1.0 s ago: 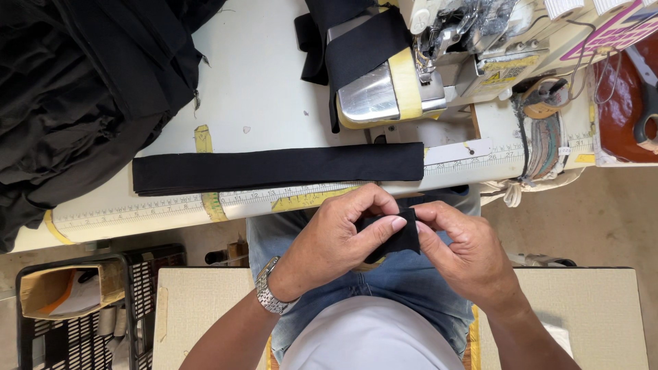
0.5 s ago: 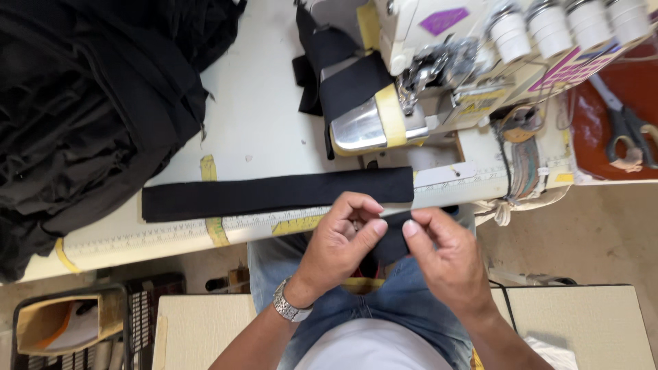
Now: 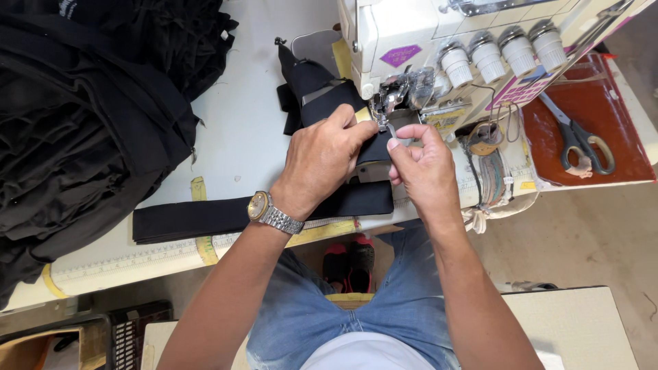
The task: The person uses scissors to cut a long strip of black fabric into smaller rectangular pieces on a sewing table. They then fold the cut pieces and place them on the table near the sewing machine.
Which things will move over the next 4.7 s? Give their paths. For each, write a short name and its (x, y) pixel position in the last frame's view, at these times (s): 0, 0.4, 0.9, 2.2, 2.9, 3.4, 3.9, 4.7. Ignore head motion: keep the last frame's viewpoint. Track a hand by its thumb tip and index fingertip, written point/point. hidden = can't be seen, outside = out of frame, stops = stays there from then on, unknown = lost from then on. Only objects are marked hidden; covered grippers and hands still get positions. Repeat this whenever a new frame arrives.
black fabric strip: (374, 151) (346, 109) (330, 119) stops
black fabric strip: (234, 216) (234, 216) (234, 216) (240, 212) (265, 201) (318, 228) (342, 249) (341, 247)
left hand: (360, 133)/(373, 135) (338, 100)/(338, 94) (383, 202)/(379, 199) (364, 207)/(373, 197) (117, 240)/(143, 194) (302, 231)/(303, 229) (365, 241)/(360, 234) (362, 238)/(361, 235)
right hand: (392, 142)/(397, 135) (400, 150)/(402, 143) (424, 214)/(420, 206) (379, 194)/(379, 196) (419, 187)/(417, 186) (388, 226)/(383, 221) (386, 243)/(379, 236) (380, 256)/(370, 244)

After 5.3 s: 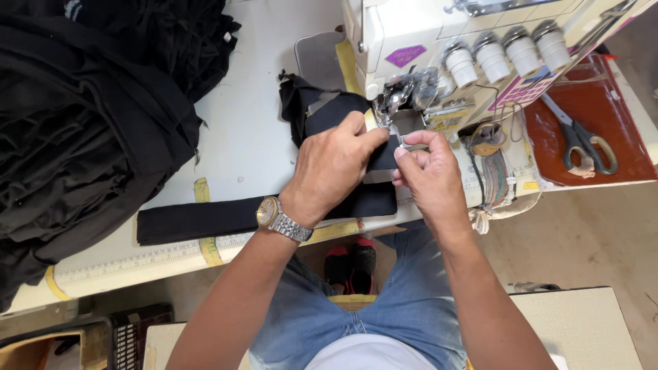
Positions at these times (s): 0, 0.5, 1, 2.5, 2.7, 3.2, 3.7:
black fabric strip: (335, 111) (303, 82) (301, 98) stops
black fabric strip: (381, 155) (358, 118) (331, 112) stops
black fabric strip: (245, 217) (245, 217) (245, 217) (330, 216) (348, 223) (362, 228) (380, 147)
left hand: (370, 141)/(383, 142) (350, 106)/(357, 101) (388, 209)/(386, 200) (349, 220)/(355, 223) (375, 221)/(372, 224) (378, 231)/(375, 215) (371, 129)/(375, 137)
right hand: (401, 151)/(406, 142) (397, 141)/(400, 140) (430, 211)/(430, 204) (386, 223)/(379, 223) (394, 233)/(383, 227) (389, 235)/(381, 236) (397, 143)/(403, 136)

